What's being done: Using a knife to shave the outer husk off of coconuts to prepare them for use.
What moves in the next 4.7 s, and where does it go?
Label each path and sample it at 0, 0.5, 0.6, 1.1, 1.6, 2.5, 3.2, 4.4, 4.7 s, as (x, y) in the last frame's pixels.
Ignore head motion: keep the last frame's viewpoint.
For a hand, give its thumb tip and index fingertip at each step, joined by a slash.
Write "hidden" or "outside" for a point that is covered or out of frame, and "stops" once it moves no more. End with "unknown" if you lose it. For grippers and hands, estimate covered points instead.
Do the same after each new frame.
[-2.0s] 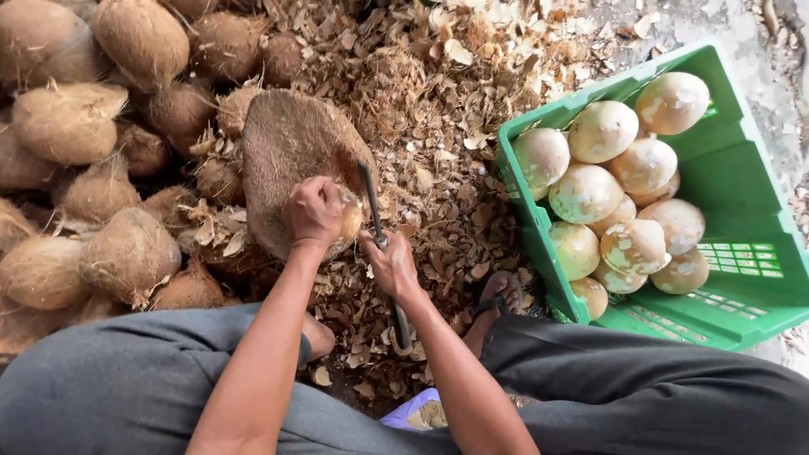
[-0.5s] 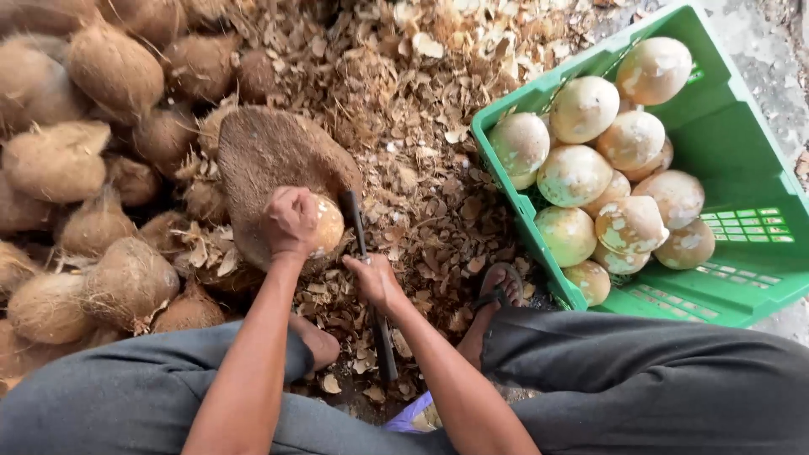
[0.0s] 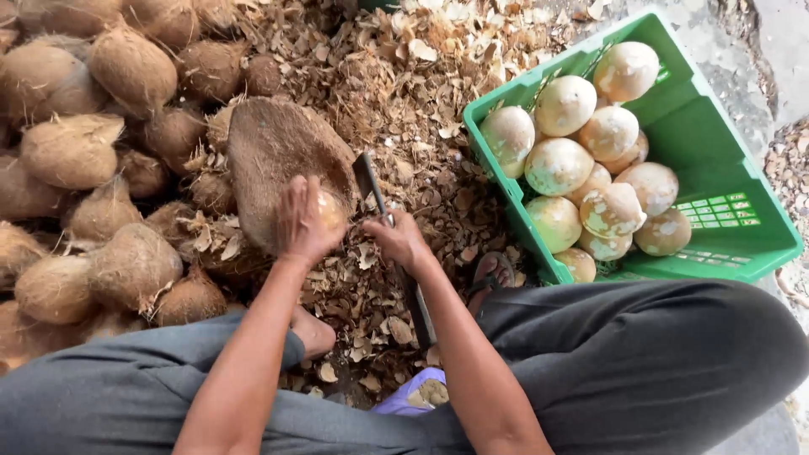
pale shaved coconut: (321, 216) (316, 215) (316, 210) (313, 216) (307, 218) (302, 222) (303, 217) (309, 203) (312, 215)
long dark knife: (389, 225) (385, 216) (373, 224) (367, 242) (359, 239) (370, 237) (361, 243) (362, 239) (370, 225)
left hand: (345, 216)/(317, 177) (307, 180)/(315, 194) (308, 178)/(314, 191) (308, 187)/(315, 194) (302, 194)/(307, 194) (325, 210)/(283, 196) (300, 186)/(296, 189) (321, 178)/(301, 168) (300, 184)/(304, 188)
right hand: (364, 224)/(372, 226) (366, 206)/(369, 221) (354, 214)/(356, 231) (347, 233)/(353, 251) (338, 237)/(350, 257) (355, 242)/(365, 235) (339, 244)/(356, 261) (339, 237)/(348, 254) (346, 218)/(354, 239)

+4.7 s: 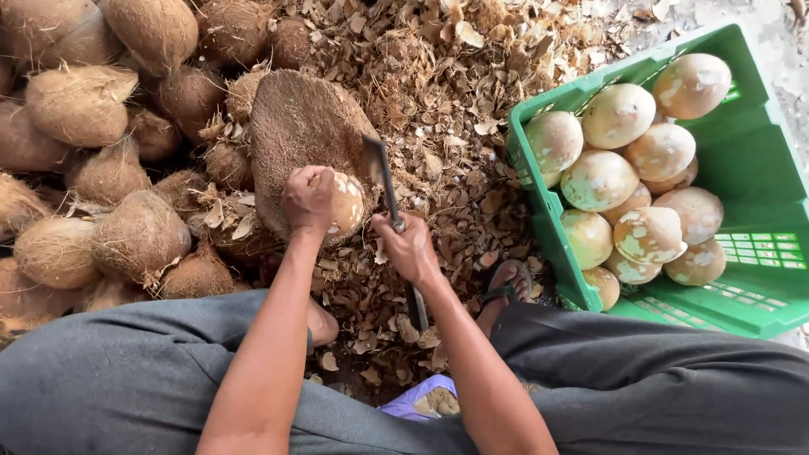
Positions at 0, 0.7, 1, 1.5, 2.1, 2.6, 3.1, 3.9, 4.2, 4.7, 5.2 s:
long dark knife: (398, 225) (386, 228) (383, 227) (398, 236) (384, 226) (381, 230) (388, 238) (394, 218) (384, 231) (393, 222) (375, 231)
left hand: (329, 171)/(332, 176) (332, 174)/(338, 175) (330, 174)/(345, 186) (335, 165)/(334, 179) (328, 167)/(333, 174) (333, 174)/(330, 173) (350, 172)/(333, 161) (324, 171)/(323, 168) (329, 175)/(331, 180) (325, 181)/(324, 177) (323, 174)/(333, 178)
right hand: (375, 215)/(380, 237) (366, 217)/(374, 239) (365, 214)/(375, 241) (368, 235)/(393, 220) (364, 213)/(367, 233) (363, 220)/(368, 241) (364, 232)/(369, 251) (370, 202)/(373, 228) (363, 223)/(368, 242) (374, 213)/(382, 235) (358, 218)/(365, 244)

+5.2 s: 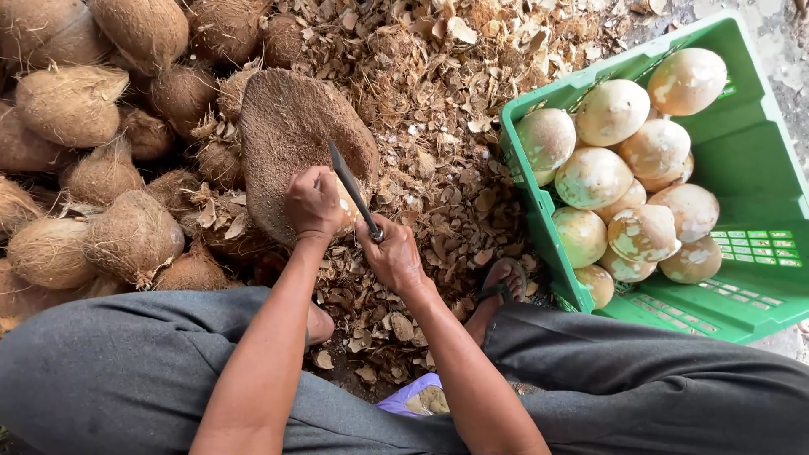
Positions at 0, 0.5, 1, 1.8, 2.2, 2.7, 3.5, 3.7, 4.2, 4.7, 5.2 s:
long dark knife: (375, 233) (389, 239) (381, 233) (389, 228) (382, 241) (390, 232) (399, 241) (397, 230) (397, 233) (405, 226) (394, 243)
left hand: (323, 174)/(334, 178) (340, 172)/(329, 172) (331, 177)/(334, 175) (338, 188)/(336, 183) (337, 190)/(337, 183) (341, 190)/(328, 180) (331, 168)/(342, 171) (336, 169)/(342, 178) (334, 174)/(338, 188) (319, 175)/(332, 175) (330, 174)/(319, 175)
right hand: (359, 219)/(366, 246) (370, 236)/(374, 252) (362, 224)/(368, 243) (369, 218)/(368, 233) (365, 236)/(368, 244) (369, 224)/(373, 243) (384, 228)/(383, 246) (380, 216)/(380, 237) (376, 225)/(387, 247) (383, 213)/(384, 233) (370, 240)/(383, 256)

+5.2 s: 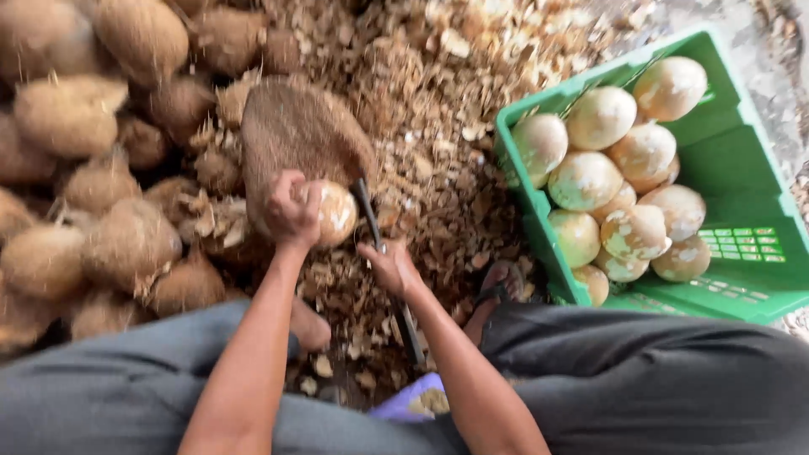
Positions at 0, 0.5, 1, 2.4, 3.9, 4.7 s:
long dark knife: (382, 250) (385, 243) (394, 231) (391, 222) (381, 228) (381, 228)
left hand: (317, 183)/(306, 184) (355, 218)/(305, 189) (313, 175)/(319, 181) (319, 177)/(321, 179) (325, 181)/(328, 177) (323, 175)/(332, 188)
right hand: (358, 248)/(371, 264) (368, 240)/(374, 254) (373, 224)/(378, 242) (367, 221)/(372, 236) (362, 217)/(370, 238) (358, 230)/(369, 244)

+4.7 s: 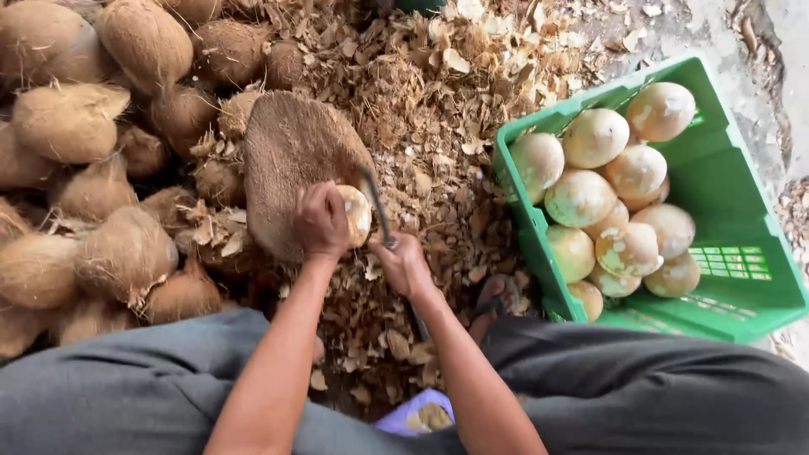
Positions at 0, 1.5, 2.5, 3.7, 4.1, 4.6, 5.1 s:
pale shaved coconut: (346, 216) (349, 219) (346, 212) (343, 213) (345, 217) (352, 210) (359, 204)
long dark knife: (391, 243) (410, 246) (395, 246) (399, 248) (398, 247) (416, 239) (418, 245)
left hand: (336, 189)/(343, 201) (341, 188)/(342, 186) (334, 181)/(341, 178) (326, 186)/(336, 179) (331, 188)/(339, 182) (347, 174)/(347, 180) (349, 172)/(351, 181)
right hand: (368, 244)/(378, 258) (386, 241)/(393, 259) (372, 241)/(378, 259) (383, 251)/(392, 264) (386, 249)/(396, 264) (389, 235)/(402, 257) (400, 234)/(400, 249)

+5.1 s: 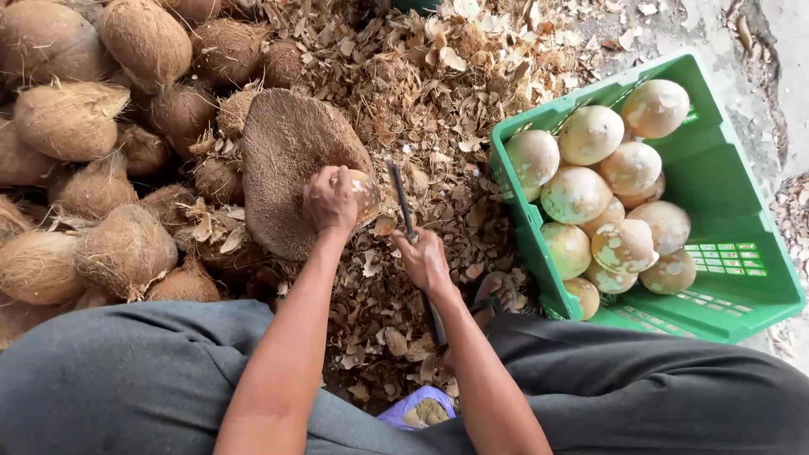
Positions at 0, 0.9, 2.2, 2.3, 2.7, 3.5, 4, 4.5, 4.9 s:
pale shaved coconut: (354, 200) (365, 210) (346, 213) (346, 212) (347, 213) (348, 216) (347, 215) (345, 219) (347, 223)
long dark knife: (413, 239) (420, 223) (405, 252) (406, 248) (406, 244) (409, 243) (409, 242) (413, 243) (397, 249)
left hand: (344, 168)/(346, 177) (393, 217)/(360, 183) (323, 182)/(329, 183) (324, 180)/(334, 185) (324, 181)/(332, 179) (327, 191)/(324, 183) (323, 192)/(319, 183) (328, 189)/(332, 189) (324, 193)/(334, 195)
right hand: (396, 228)/(396, 243) (398, 216)/(408, 226) (383, 248)/(396, 265) (384, 238)/(393, 261) (385, 228)/(389, 256) (391, 230)/(393, 251) (383, 227)/(385, 247) (392, 238)/(395, 251) (380, 241)/(385, 260)

